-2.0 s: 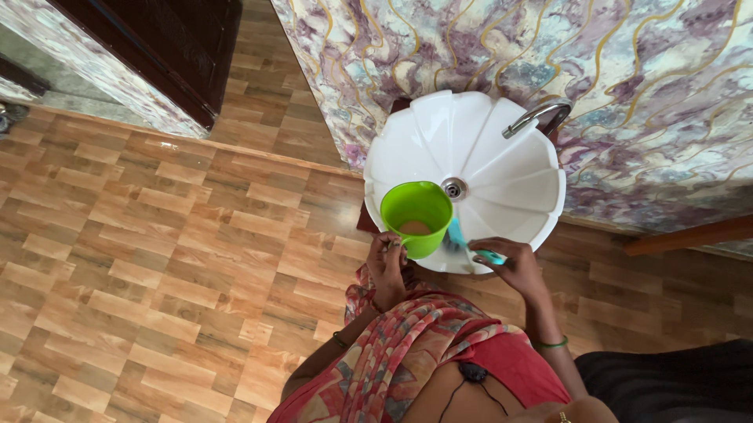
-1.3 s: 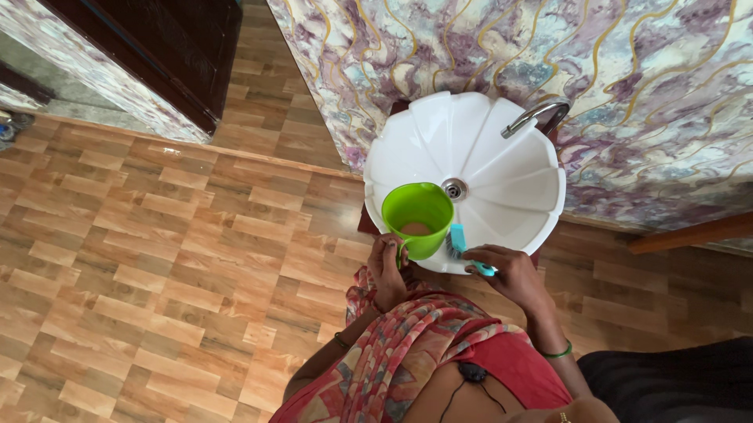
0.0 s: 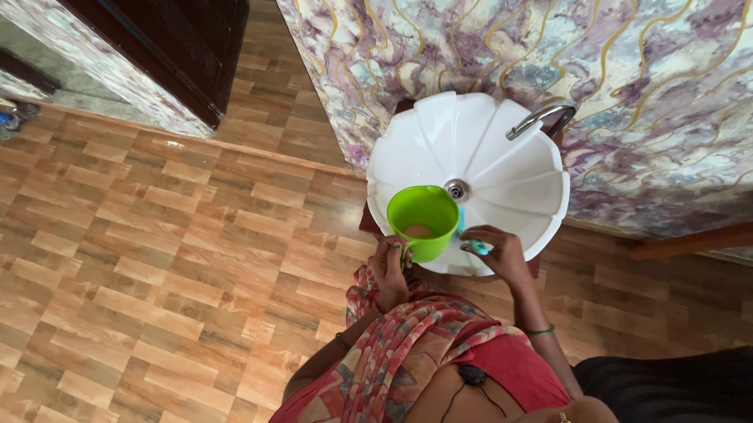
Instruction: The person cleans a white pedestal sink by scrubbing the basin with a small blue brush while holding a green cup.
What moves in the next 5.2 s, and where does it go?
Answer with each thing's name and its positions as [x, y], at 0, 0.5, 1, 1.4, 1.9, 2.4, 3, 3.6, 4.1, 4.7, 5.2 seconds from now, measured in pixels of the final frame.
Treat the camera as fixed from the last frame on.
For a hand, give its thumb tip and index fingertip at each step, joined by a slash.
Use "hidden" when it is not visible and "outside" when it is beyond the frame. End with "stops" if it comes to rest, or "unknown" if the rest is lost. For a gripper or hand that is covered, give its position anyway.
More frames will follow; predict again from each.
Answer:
small blue scrub brush: [466, 235] [468, 243] [474, 242] [464, 222] [461, 216] [472, 234] [469, 237] [490, 224] [505, 219] [521, 208] [492, 208]
left hand: [395, 244]/[404, 246] [397, 242]/[405, 244] [398, 242]/[405, 243] [397, 242]/[406, 244] [397, 243]/[405, 243] [401, 240]/[405, 230] [398, 242]/[402, 234] [394, 244]/[401, 236] [399, 242]/[407, 234] [401, 247]/[410, 236] [402, 243]/[415, 239]
right hand: [465, 248]/[464, 236] [473, 254]/[471, 240] [481, 250]/[478, 238] [462, 241]/[461, 228] [457, 237]/[458, 221] [476, 241]/[474, 230] [473, 247]/[472, 235] [486, 239]/[486, 226] [503, 231]/[504, 219] [513, 231]/[513, 217] [489, 231]/[488, 218]

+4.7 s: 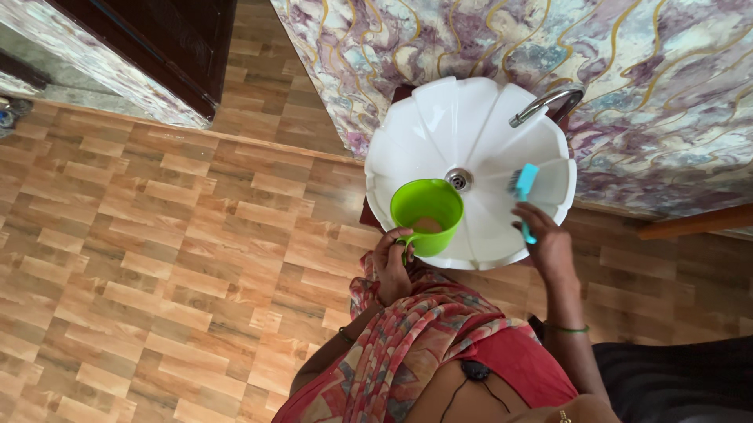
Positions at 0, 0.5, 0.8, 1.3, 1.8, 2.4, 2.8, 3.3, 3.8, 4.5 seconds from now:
green plastic cup: [426, 216] [433, 218] [426, 215] [423, 218] [419, 218] [419, 216] [408, 211] [406, 214] [400, 212] [394, 210]
small blue scrub brush: [524, 201] [494, 200] [523, 185] [523, 164] [506, 153] [490, 157] [469, 184] [481, 152] [469, 145] [447, 164]
left hand: [401, 244]/[410, 233] [401, 240]/[415, 236] [398, 238]/[411, 233] [399, 238]/[408, 235] [395, 238]/[405, 235] [394, 237]/[405, 234] [385, 236]/[394, 231] [383, 239]/[392, 234] [375, 241]/[387, 235] [370, 239]/[380, 233]
right hand: [515, 224]/[516, 210] [491, 225]/[490, 211] [521, 211]/[520, 197] [520, 193]/[519, 180] [507, 183]/[503, 172] [491, 184]/[487, 174] [476, 215]/[467, 203] [485, 181]/[478, 171] [471, 174]/[467, 164] [448, 191]/[443, 181]

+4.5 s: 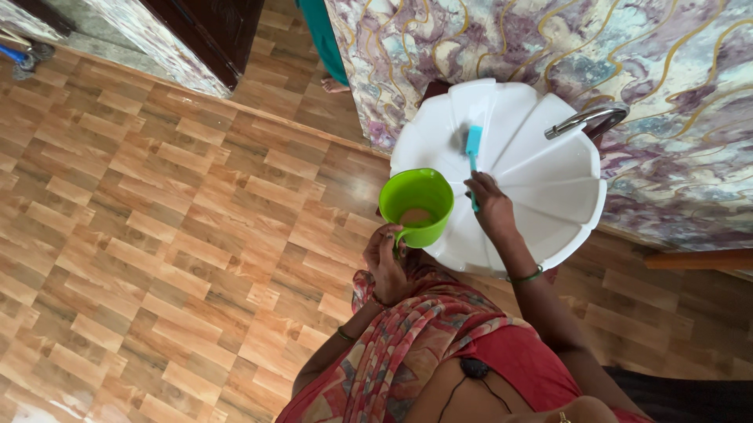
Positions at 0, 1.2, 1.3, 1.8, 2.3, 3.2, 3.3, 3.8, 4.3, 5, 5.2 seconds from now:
green plastic cup: [416, 207] [428, 207] [430, 209] [430, 210] [439, 211] stops
small blue scrub brush: [473, 166] [486, 214] [488, 202] [491, 199] [495, 200] [498, 215] [505, 208] [507, 209] [507, 206] [496, 199] [492, 214]
left hand: [389, 234]/[399, 228] [399, 232]/[411, 228] [399, 233]/[412, 230] [401, 235]/[413, 231] [405, 235]/[418, 235] stops
right hand: [471, 194]/[468, 183] [488, 239]/[487, 226] [488, 226]/[486, 214] [495, 219]/[491, 206] [497, 218]/[496, 206] [501, 236]/[500, 223] [505, 230]/[502, 217] [508, 232]/[506, 220] [507, 231]/[504, 220] [498, 225]/[494, 212] [497, 238]/[492, 226]

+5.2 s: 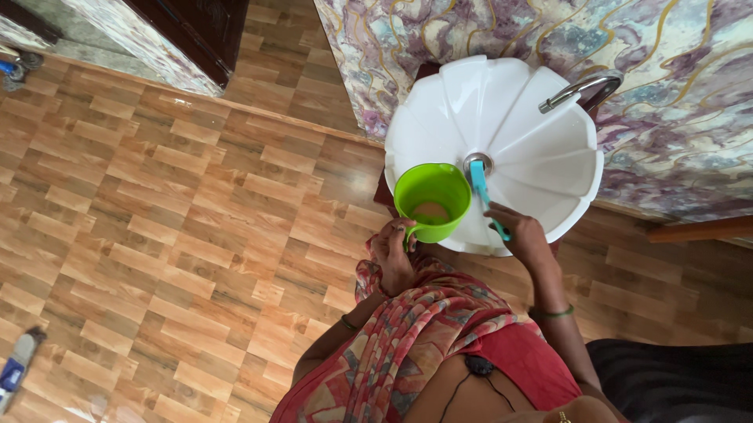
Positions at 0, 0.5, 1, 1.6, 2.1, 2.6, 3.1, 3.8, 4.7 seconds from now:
green plastic cup: [432, 202] [431, 200] [428, 200] [425, 196] [422, 194] [419, 188] [415, 190] [418, 190] [424, 196]
small blue scrub brush: [486, 201] [493, 195] [492, 193] [485, 223] [482, 201] [483, 199] [469, 219] [472, 211] [485, 219]
left hand: [400, 226]/[413, 224] [398, 224]/[411, 223] [397, 225]/[410, 223] [394, 223]/[407, 220] [390, 222]/[403, 219] [386, 220]/[400, 216] [384, 221]/[400, 218] [385, 222]/[399, 218] [391, 223]/[404, 221]
right hand: [492, 225]/[487, 213] [500, 218]/[495, 205] [499, 216]/[493, 204] [494, 244]/[487, 228] [483, 223]/[480, 210] [481, 225]/[478, 213] [473, 243]/[469, 231] [476, 236]/[472, 222] [487, 242]/[482, 228]

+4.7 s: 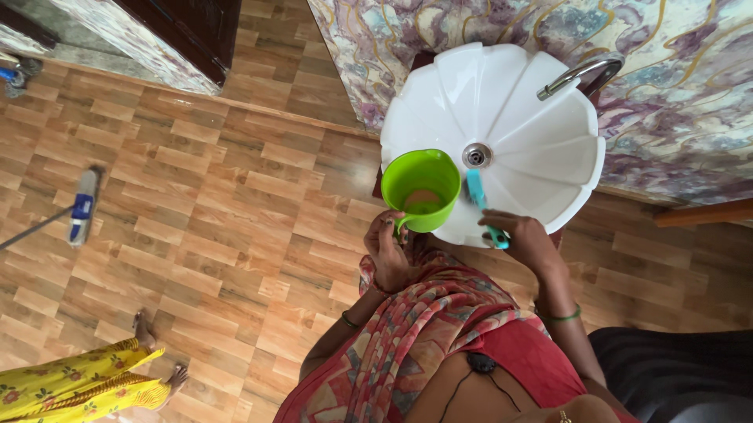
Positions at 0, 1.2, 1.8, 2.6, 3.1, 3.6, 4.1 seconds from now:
small blue scrub brush: [484, 211] [493, 198] [497, 195] [507, 186] [501, 186] [533, 157] [539, 139]
right hand: [487, 235]/[481, 221] [498, 222]/[492, 208] [496, 219]/[494, 208] [518, 213]/[505, 199] [502, 212]/[500, 203] [534, 189]/[525, 178] [542, 170]/[534, 162]

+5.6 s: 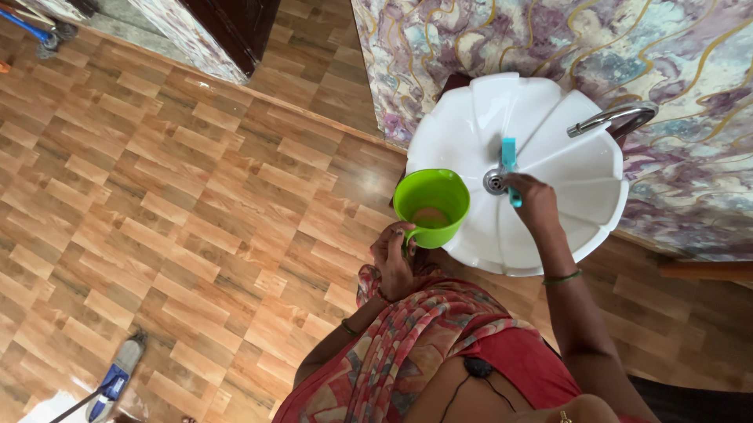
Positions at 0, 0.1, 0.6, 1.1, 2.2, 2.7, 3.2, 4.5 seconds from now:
green plastic cup: [431, 208] [431, 208] [429, 210] [430, 212] [452, 210] [453, 212] stops
small blue scrub brush: [511, 172] [509, 161] [503, 168] [484, 172] [500, 248] [508, 245] [502, 225] [505, 219]
left hand: [398, 230]/[412, 228] [399, 231]/[413, 229] [397, 233]/[410, 229] [397, 235]/[411, 233] [416, 230]/[429, 228] stops
right hand: [515, 192]/[504, 182] [513, 177]/[505, 168] [508, 185]/[500, 176] [485, 189]/[484, 180] [504, 264]/[503, 249] [517, 265]/[512, 244] [506, 243]/[505, 230] [505, 235]/[505, 225]

